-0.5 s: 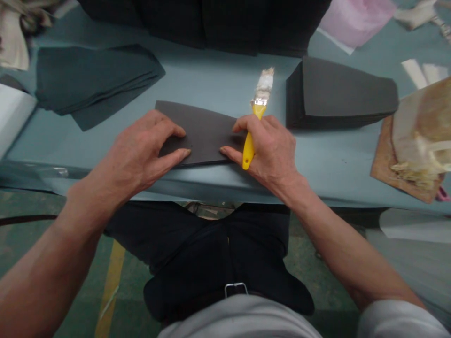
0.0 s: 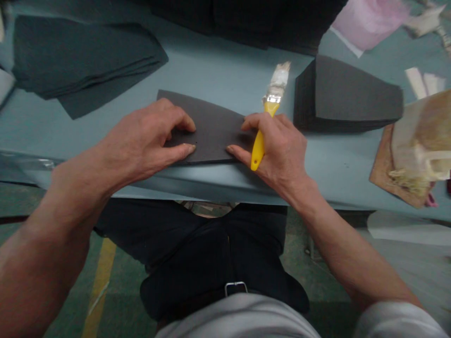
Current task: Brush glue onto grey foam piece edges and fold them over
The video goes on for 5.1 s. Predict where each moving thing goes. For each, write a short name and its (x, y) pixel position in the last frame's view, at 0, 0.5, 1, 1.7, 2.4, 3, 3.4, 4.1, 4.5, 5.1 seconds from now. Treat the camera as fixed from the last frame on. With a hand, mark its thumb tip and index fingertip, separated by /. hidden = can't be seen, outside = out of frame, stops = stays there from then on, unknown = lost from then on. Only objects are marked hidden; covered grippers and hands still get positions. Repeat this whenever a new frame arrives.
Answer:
yellow-handled glue brush: (269, 113) (269, 114) (256, 110) (228, 126) (260, 135) (211, 101) (225, 104) (229, 115) stops
left hand: (188, 149)/(190, 133) (189, 147)/(201, 114) (190, 146)/(201, 122) (188, 140)/(195, 120) (195, 145)/(200, 122) (193, 146)/(192, 141) (192, 147)/(194, 137) (192, 136)/(196, 121) (211, 136)/(213, 113) (209, 141)/(200, 108)
right hand: (229, 147)/(240, 130) (228, 146)/(242, 133) (218, 144)/(227, 130) (212, 142)/(207, 132) (246, 146)/(236, 147) (180, 103)/(183, 83) (195, 117)/(199, 100) (209, 127)/(211, 113) (224, 130)/(211, 113) (223, 125)/(211, 113)

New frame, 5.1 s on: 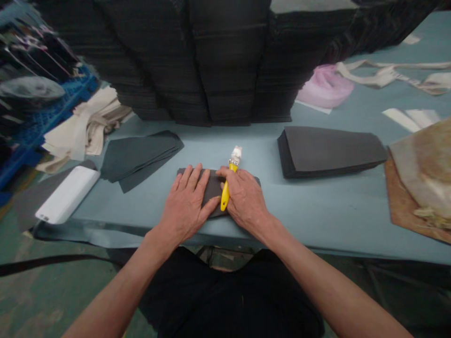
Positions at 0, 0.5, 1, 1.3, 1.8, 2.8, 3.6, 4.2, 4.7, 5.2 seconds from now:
yellow-handled glue brush: (230, 177) (234, 177) (233, 177) (229, 181) (226, 182) (227, 182) (236, 182) (234, 183) (230, 189) (232, 194)
small stack of grey foam pieces: (214, 191) (213, 191) (211, 193) (208, 195) (203, 194) (212, 188) (202, 197) (204, 197) (203, 211) (204, 224)
left hand: (217, 197)/(209, 172) (210, 197)/(198, 171) (209, 196)/(198, 172) (203, 197)/(195, 174) (194, 198)/(192, 175) unknown
right hand: (226, 184)/(217, 176) (226, 185)/(219, 177) (224, 185)/(218, 177) (224, 185)/(215, 179) (225, 188)/(213, 180) (225, 192)/(215, 181) (229, 189)/(221, 181) (226, 189)/(219, 181) (223, 199)/(215, 189) (225, 205)/(215, 198)

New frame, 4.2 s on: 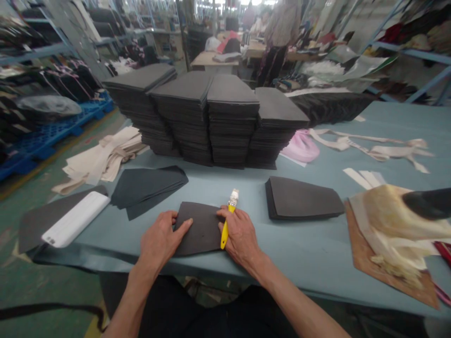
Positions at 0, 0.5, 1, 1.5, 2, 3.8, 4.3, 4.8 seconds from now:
yellow-handled glue brush: (229, 218) (225, 224) (227, 229) (226, 230) (249, 222) (274, 222) (294, 114) (258, 24)
small stack of grey foam pieces: (202, 228) (201, 243) (201, 256) (201, 256) (209, 239) (206, 231) (228, 181) (230, 93)
left hand: (186, 218)/(177, 218) (183, 235)/(172, 235) (187, 268)/(186, 267) (188, 247)/(184, 246) (193, 241)/(188, 230) unknown
right hand: (222, 223)/(216, 215) (219, 233)/(213, 223) (220, 239)/(212, 231) (221, 241)/(213, 233) (230, 236)/(236, 223) (255, 223)/(261, 218) (257, 129)/(273, 115) (230, 37)/(247, 17)

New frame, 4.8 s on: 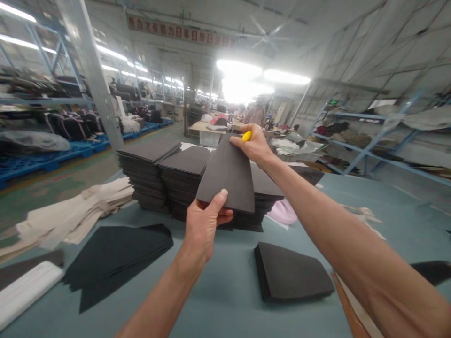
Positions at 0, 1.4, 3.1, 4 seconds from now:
yellow-handled glue brush: (247, 136) hidden (235, 294) (239, 300)
small stack of grey foam pieces: (228, 176) (229, 166) (233, 161) (229, 162)
left hand: (234, 188)/(220, 193) (222, 173)/(222, 178) (218, 164)/(221, 169) (195, 173)/(194, 168)

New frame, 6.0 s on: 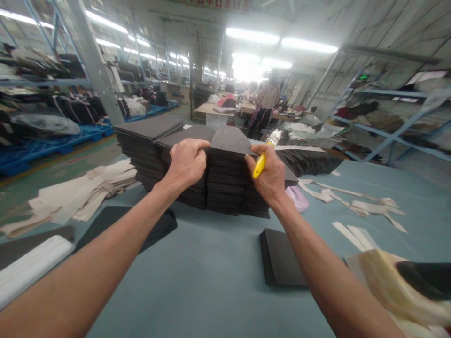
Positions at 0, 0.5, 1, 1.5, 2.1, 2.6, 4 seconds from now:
yellow-handled glue brush: (264, 157) (267, 153) (266, 152) (265, 152) (264, 151) (274, 149) (256, 156)
left hand: (201, 154)/(213, 151) (203, 153)/(212, 147) (201, 149)/(212, 140) (201, 147)/(214, 139) (214, 138)/(216, 140) (219, 133)/(214, 128) unknown
right hand: (246, 157)/(252, 150) (247, 156)/(252, 149) (246, 155)/(252, 149) (246, 156)/(251, 149) (246, 154)/(250, 149) (252, 150)/(257, 145) (241, 163)/(241, 157)

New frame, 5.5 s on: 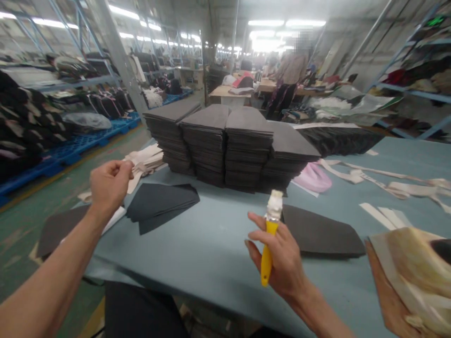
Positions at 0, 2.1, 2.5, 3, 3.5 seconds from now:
yellow-handled glue brush: (271, 235) (266, 273) (265, 283) (281, 288) (284, 294)
dark fabric piece: hidden (129, 184) (187, 227) (215, 254) (218, 254)
left hand: (130, 165)/(132, 172) (125, 194)/(128, 205) (183, 238)/(188, 231) (231, 283)/(227, 254) (238, 284)/(228, 250)
right hand: (252, 235)/(251, 238) (254, 280)/(250, 282) (254, 282)/(251, 282) (255, 284)/(263, 279) (267, 287)/(265, 284)

